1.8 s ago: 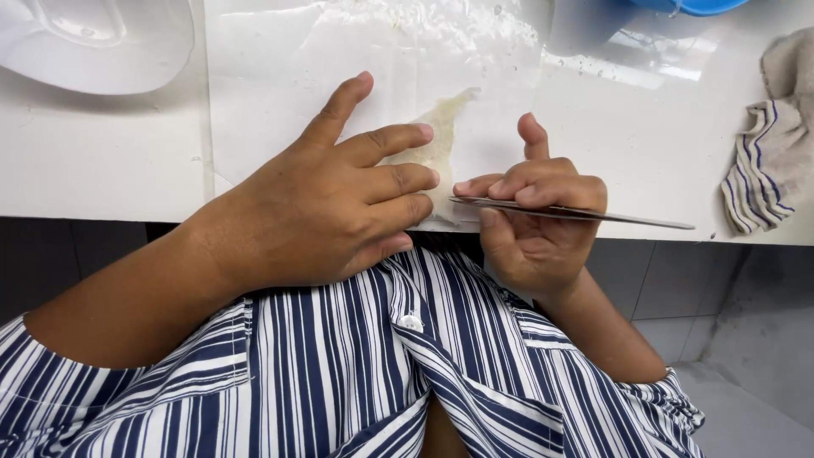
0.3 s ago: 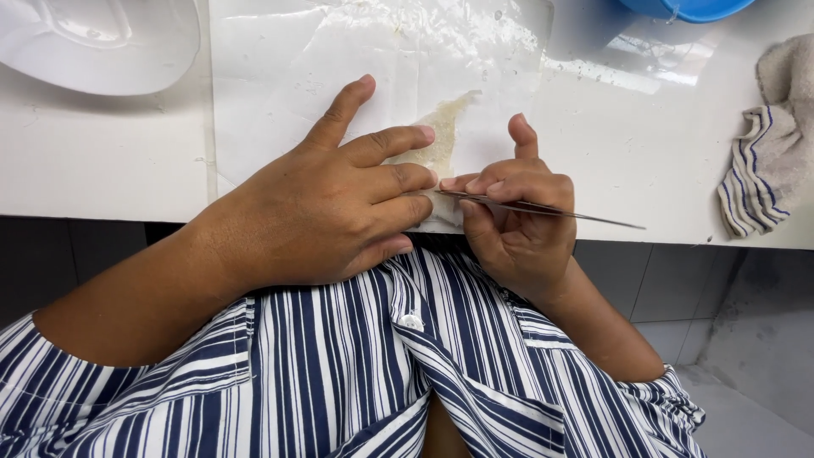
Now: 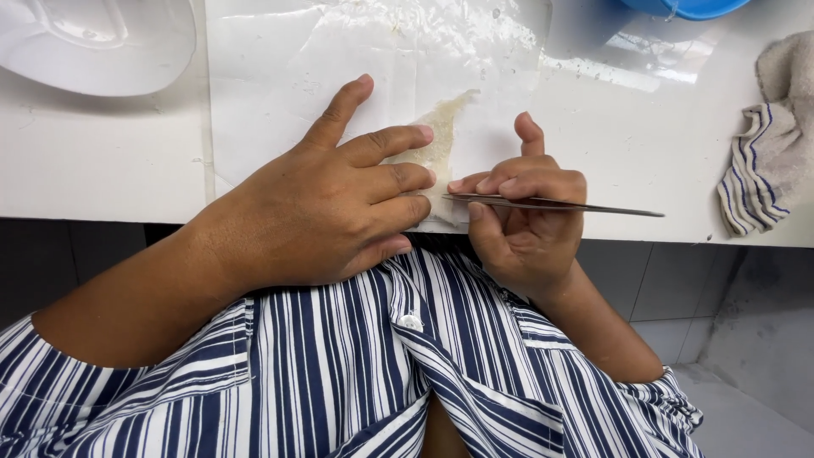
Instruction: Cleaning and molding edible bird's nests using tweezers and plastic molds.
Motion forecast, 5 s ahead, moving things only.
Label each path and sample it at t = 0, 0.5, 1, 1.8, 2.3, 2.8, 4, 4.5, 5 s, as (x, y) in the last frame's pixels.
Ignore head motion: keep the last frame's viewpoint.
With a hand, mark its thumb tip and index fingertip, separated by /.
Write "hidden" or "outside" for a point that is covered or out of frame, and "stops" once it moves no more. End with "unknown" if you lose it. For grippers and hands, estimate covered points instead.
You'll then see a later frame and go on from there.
metal tweezers: (553, 205) (604, 209) (558, 208) (486, 206) (473, 190) (490, 196) hidden (483, 194) (496, 205)
left hand: (412, 245)/(414, 210) (411, 243)/(417, 209) (342, 200)/(364, 172) (348, 201)/(357, 183) (352, 202)/(364, 179) (351, 206)/(364, 179) (349, 212)/(360, 187) stops
right hand: (481, 196)/(521, 193) (531, 173)/(582, 183) unknown

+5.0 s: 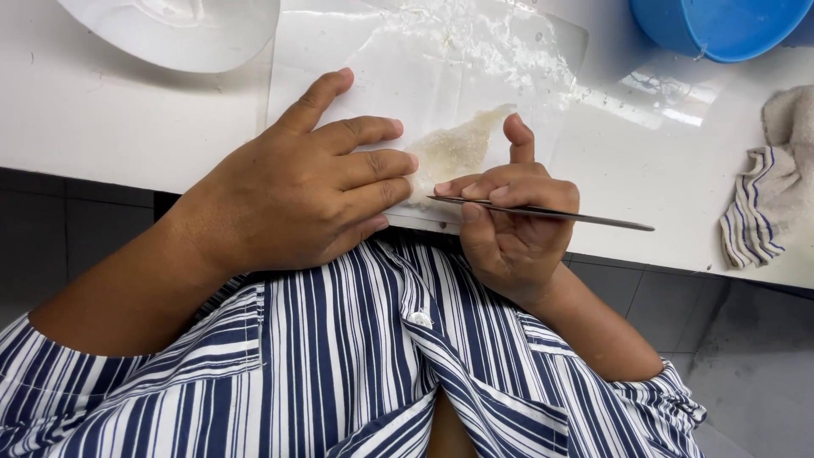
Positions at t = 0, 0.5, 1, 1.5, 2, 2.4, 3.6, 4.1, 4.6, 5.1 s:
metal tweezers: (541, 212) (522, 192) (525, 197) (535, 204) outside (537, 200) outside (551, 184) (556, 194) outside
left hand: (396, 211)/(409, 187) (395, 210)/(416, 182) (396, 209)/(415, 181) (394, 209)/(413, 181) (389, 211)/(417, 175) (391, 209)/(415, 174) (402, 208)/(427, 166) (411, 203)/(430, 153) (410, 204)/(429, 156) (411, 190)/(424, 163)
right hand: (470, 195)/(502, 198) (458, 187)/(485, 182) (461, 188)/(489, 186) (465, 188)/(493, 189) outside (507, 180)/(528, 174) (802, 40)/(778, 45) (492, 167)/(521, 169) (493, 170)/(519, 178) outside/(797, 30)

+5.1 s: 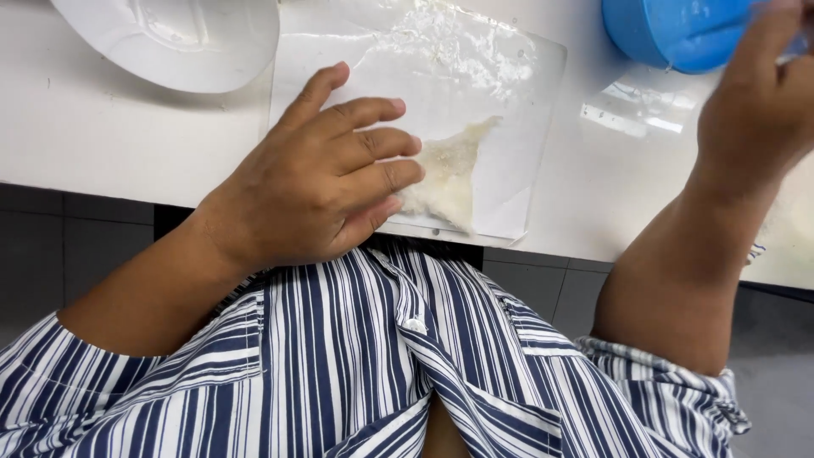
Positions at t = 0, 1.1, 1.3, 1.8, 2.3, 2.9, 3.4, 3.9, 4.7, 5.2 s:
metal tweezers: (791, 10) (679, 212) (622, 204) (533, 193) (550, 186) (554, 178) (538, 183) stops
left hand: (407, 196)/(419, 170) (403, 200)/(404, 179) (412, 211)/(438, 173) (416, 217)/(437, 175) (414, 219)/(434, 175) (411, 218)/(432, 178) (412, 218)/(431, 175) (412, 219)/(431, 175) (412, 216)/(433, 174) (416, 218)/(436, 166)
right hand: (795, 21)/(762, 43) (607, 148)/(653, 160) unknown

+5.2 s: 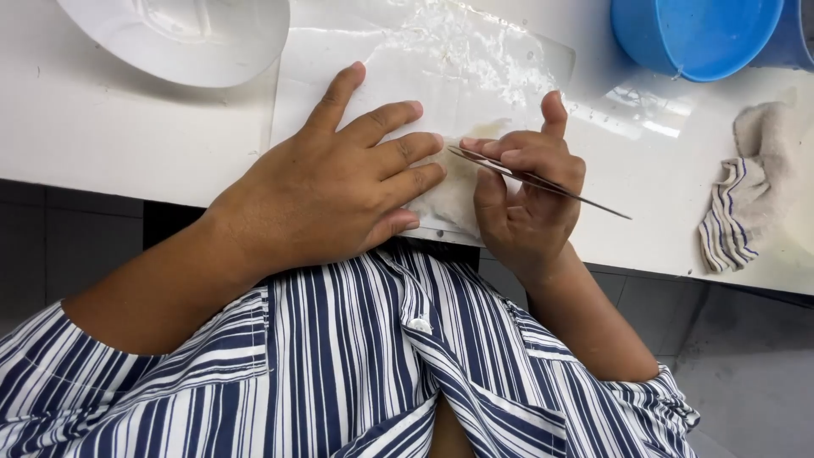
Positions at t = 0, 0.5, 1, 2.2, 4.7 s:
metal tweezers: (539, 182) (540, 186) (540, 183) (783, 64) (505, 155)
wet white bird's nest piece: (458, 178) (458, 178) (458, 178) (458, 178) (443, 165)
left hand: (418, 219)/(439, 167) (416, 219)/(438, 167) (416, 220)/(436, 168) (405, 183)/(414, 171) unknown
right hand: (492, 164)/(516, 164) (492, 165)/(513, 165) (492, 164)/(512, 165) (777, 86)/(754, 65) (478, 144)/(481, 115)

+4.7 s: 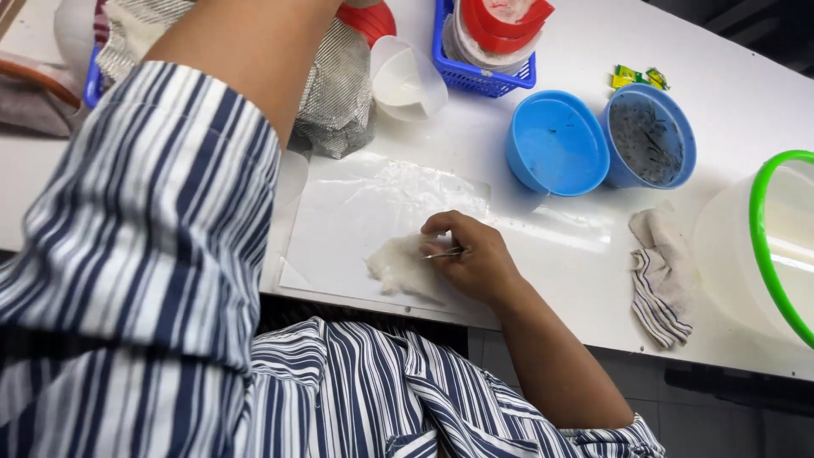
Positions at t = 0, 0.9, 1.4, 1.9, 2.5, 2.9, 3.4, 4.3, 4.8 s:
metal tweezers: (448, 253) (431, 271) (437, 266) (458, 261) (467, 269) (535, 254) (558, 282) (535, 222) (531, 251)
wet white bird's nest piece: (407, 265) (402, 262) (401, 267) (406, 267) (409, 249) (451, 226) (427, 255) (423, 238) (421, 253)
red perforated plastic mold: hidden hidden hidden hidden (172, 285) (307, 205) (420, 205) (414, 233) (419, 251)
right hand: (428, 247)/(427, 228) (420, 252)/(419, 238) (421, 249)/(420, 237) (429, 247)/(431, 238) (437, 233)/(443, 230) (489, 208)/(504, 206) (487, 227)/(508, 209) (474, 233)/(509, 182) (456, 245)/(484, 229)

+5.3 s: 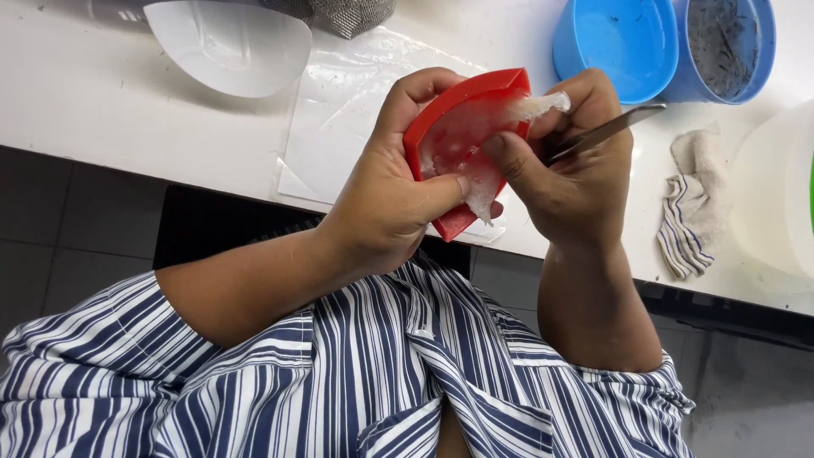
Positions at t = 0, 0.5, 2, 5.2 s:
metal tweezers: (598, 135) (734, 136) (700, 195) hidden
wet white bird's nest piece: (469, 144) (468, 130) (489, 133) hidden
red perforated plastic mold: (463, 148) (459, 136) (482, 134) hidden
left hand: (485, 189)/(466, 89) (477, 195)/(450, 82) (499, 193)/(473, 75) outside
right hand: (494, 133)/(545, 130) (677, 154)/(685, 129) (619, 156)/(681, 156) unknown

